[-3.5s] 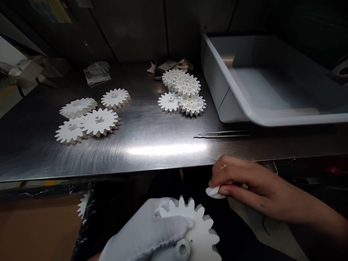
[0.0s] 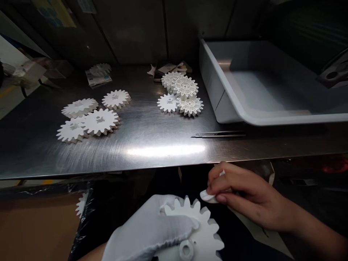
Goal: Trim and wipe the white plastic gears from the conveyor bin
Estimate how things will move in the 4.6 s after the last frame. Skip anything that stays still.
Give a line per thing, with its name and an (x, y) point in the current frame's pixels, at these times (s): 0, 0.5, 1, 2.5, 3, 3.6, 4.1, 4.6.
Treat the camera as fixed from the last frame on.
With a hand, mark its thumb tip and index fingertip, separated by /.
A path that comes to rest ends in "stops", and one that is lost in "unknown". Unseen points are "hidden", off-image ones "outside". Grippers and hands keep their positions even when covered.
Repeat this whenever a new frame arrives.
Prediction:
white plastic gear: (186, 245) (194, 251) (190, 246) (199, 248) (205, 252) (195, 238) (194, 242) (195, 242)
small white wiping cloth: (210, 195) (206, 200) (223, 193) (238, 192) (232, 217) (230, 207) (235, 208) (236, 198)
left hand: (197, 222)/(190, 234) (214, 241)/(195, 243) (204, 227)/(186, 233) (222, 243)/(192, 236) (229, 252)/(206, 242) (213, 228)/(202, 230) (213, 235)/(204, 233) (213, 238)/(201, 233)
right hand: (222, 197)/(212, 199) (221, 215)/(217, 231) (228, 200)/(221, 192) (241, 189)/(231, 194) (235, 209)/(231, 225) (242, 213)/(236, 208) (245, 208)/(235, 205) (245, 203)/(234, 199)

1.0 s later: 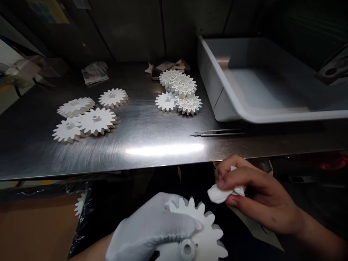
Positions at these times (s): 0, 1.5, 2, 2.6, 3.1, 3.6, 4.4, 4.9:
white plastic gear: (189, 245) (198, 247) (204, 252) (194, 238) (193, 242) (194, 241) (195, 241) (198, 250)
small white wiping cloth: (222, 191) (237, 190) (231, 216) (229, 206) (234, 206) (234, 197) (235, 190) (209, 239)
left hand: (203, 226)/(185, 233) (221, 242)/(191, 235) (228, 251)/(205, 241) (212, 227)/(201, 229) (212, 234)/(203, 232) (211, 237)/(199, 232) (211, 230)/(191, 238) (217, 249)/(196, 245)
right hand: (227, 199)/(220, 190) (240, 187)/(230, 193) (234, 207)/(230, 224) (241, 211)/(234, 207) (244, 206)/(234, 204) (244, 201)/(233, 197) (244, 192)/(233, 186) (248, 238)/(221, 245)

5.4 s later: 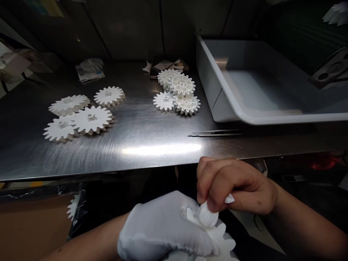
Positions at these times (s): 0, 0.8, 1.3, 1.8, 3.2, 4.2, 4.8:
white plastic gear: (200, 252) (201, 254) (188, 217) (169, 169) (173, 145) (180, 190) (186, 232)
small white wiping cloth: (209, 213) (211, 185) (224, 163) (222, 151) (204, 168) (211, 220) (195, 222)
left hand: (222, 253)/(213, 242) (221, 249)/(205, 243) (201, 199)/(201, 214) (166, 158)/(173, 156) (167, 147)/(180, 139) unknown
right hand: (223, 209)/(219, 218) (219, 186)/(211, 190) (226, 165)/(222, 162) (226, 156)/(223, 147) (211, 160)/(203, 158) (221, 216)/(206, 222) (207, 214)/(209, 227)

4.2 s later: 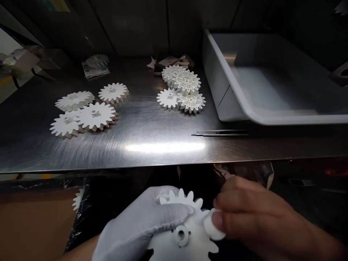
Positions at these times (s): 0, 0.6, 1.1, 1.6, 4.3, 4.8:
white plastic gear: (183, 195) (187, 237) (181, 234) (182, 246) (81, 92) (90, 93)
small white wiping cloth: (214, 225) (198, 226) (217, 202) (211, 205) hidden hidden
right hand: (226, 222)/(209, 227) (210, 218)/(212, 231) (229, 201)/(215, 202) (224, 203)/(211, 206) unknown

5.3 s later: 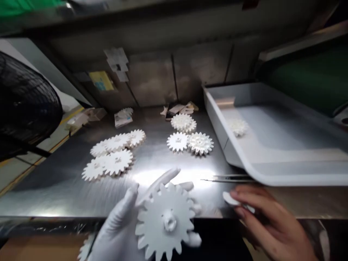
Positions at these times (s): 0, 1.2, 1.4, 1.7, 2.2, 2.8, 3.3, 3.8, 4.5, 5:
white plastic gear: (167, 221) outside outside outside outside outside outside outside outside outside
small white wiping cloth: (234, 200) outside outside outside outside outside (220, 258) outside outside outside
left hand: (141, 184)/(176, 175) outside outside outside outside outside outside outside outside outside
right hand: (240, 208)/(233, 195) outside outside outside outside outside (228, 259)/outside outside outside outside

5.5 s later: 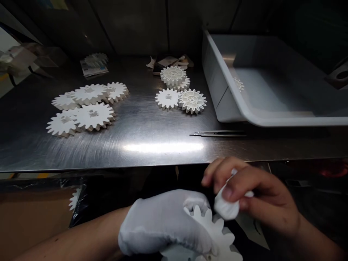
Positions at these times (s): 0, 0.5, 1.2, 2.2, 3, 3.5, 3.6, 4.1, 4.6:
white plastic gear: (201, 254) (173, 238) (183, 258) (185, 257) (180, 256) (186, 259) outside outside outside
small white wiping cloth: (227, 204) (221, 185) (208, 210) (224, 199) (223, 204) (217, 208) (211, 221) (213, 214) (224, 201)
left hand: (213, 256)/(215, 237) (202, 227)/(200, 221) (215, 251)/(195, 238) (205, 245)/(192, 233) (197, 236)/(190, 228) (203, 241)/(198, 231) (205, 246)/(196, 237) (201, 249)/(191, 235) outside/(200, 246)
right hand: (238, 203)/(229, 199) (224, 195)/(218, 183) (229, 214)/(215, 219) (234, 201)/(227, 197) (229, 206)/(223, 204) (230, 209)/(220, 211) (230, 218)/(214, 222) (221, 211)/(211, 216) (235, 203)/(220, 211)

